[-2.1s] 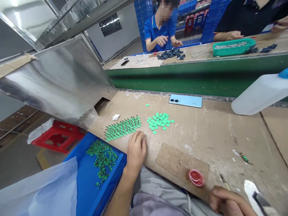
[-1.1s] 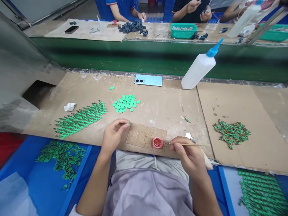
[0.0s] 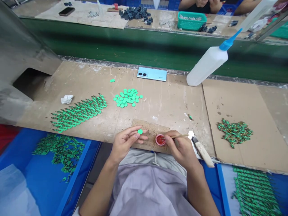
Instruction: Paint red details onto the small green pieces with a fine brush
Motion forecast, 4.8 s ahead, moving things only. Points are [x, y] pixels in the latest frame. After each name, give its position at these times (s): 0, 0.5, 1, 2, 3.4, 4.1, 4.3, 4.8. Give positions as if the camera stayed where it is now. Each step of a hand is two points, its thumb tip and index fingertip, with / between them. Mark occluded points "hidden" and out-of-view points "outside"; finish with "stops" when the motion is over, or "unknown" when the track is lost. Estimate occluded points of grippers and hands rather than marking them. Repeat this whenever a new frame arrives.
fine wooden brush: [177, 136] [181, 139] [198, 149] [185, 167] [176, 138] [174, 137] [178, 139] [184, 154]
small green plastic disc: [140, 131] [145, 138] [151, 142] [155, 151] [148, 142] [149, 143] [149, 142] [152, 146]
left hand: [141, 134]/[143, 127] [147, 140]/[148, 134] [152, 145]/[153, 139] [150, 152]/[162, 148] [150, 146]/[151, 140] [150, 146]/[152, 140] [149, 146]/[151, 141] [153, 150]/[155, 144]
right hand: [166, 136]/[166, 144] [169, 137]/[165, 138] [183, 146]/[176, 146] [162, 160]/[165, 163] [165, 135]/[161, 141] [164, 135]/[160, 140] [167, 136]/[163, 140] [168, 150]/[162, 154]

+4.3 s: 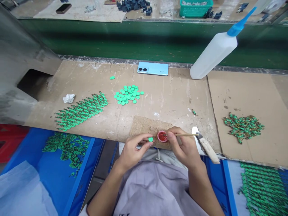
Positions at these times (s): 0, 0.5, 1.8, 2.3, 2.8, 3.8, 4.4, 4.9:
fine wooden brush: [181, 135] [187, 151] [174, 165] [250, 162] [237, 127] [235, 125] [242, 127] [202, 163]
small green plastic disc: [151, 139] [153, 142] [156, 148] [158, 150] [160, 152] [160, 151] [159, 148] [165, 156]
left hand: [151, 143]/[153, 137] [155, 146]/[157, 140] [157, 150]/[162, 147] [159, 151]/[162, 152] [164, 158]/[164, 150] [163, 157]/[162, 148] [162, 154]/[164, 145] [171, 164]/[169, 153]
right hand: [169, 132]/[165, 137] [169, 147]/[163, 150] [158, 158]/[160, 160] [232, 141]/[220, 131] [227, 122]/[226, 120] [224, 121]/[224, 120] [230, 120]/[229, 121] [182, 162]/[179, 162]

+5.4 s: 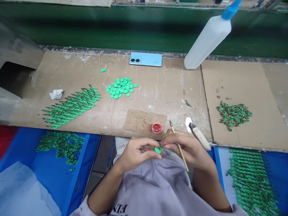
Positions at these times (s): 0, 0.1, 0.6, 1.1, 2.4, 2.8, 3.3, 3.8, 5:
small green plastic disc: [158, 151] [158, 151] [157, 153] [159, 156] [162, 160] [160, 160] [160, 160] [162, 159] [161, 153]
tiny green and brown figurine: [162, 146] [161, 147] [160, 148] [162, 151] [163, 155] [161, 154] [161, 154] [163, 153] [162, 148]
left hand: [165, 157]/[161, 150] [164, 157]/[159, 150] [159, 154]/[154, 152] [159, 154]/[157, 157] [159, 158]/[155, 163] [159, 158]/[151, 163] [159, 158]/[148, 161] [165, 161]/[148, 156] [163, 155]/[150, 154]
right hand: [165, 147]/[162, 149] [165, 147]/[162, 151] [164, 149]/[161, 151] [166, 153]/[163, 155] [166, 158]/[165, 158] [164, 155]/[163, 154] [163, 157]/[163, 154] [165, 156]/[166, 152] [164, 147]/[164, 145]

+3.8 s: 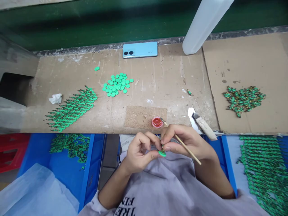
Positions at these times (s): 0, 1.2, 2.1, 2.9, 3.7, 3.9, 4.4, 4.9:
left hand: [165, 156]/[148, 152] [164, 150]/[150, 150] [160, 149]/[146, 155] [160, 148]/[146, 152] [165, 152]/[154, 153] [165, 152]/[149, 151] [165, 151]/[145, 149] [161, 150]/[143, 153]
right hand: [164, 151]/[165, 147] [163, 142]/[164, 140] [161, 147]/[164, 144] [161, 147]/[164, 144] [159, 143]/[164, 142] [158, 143]/[162, 140] stops

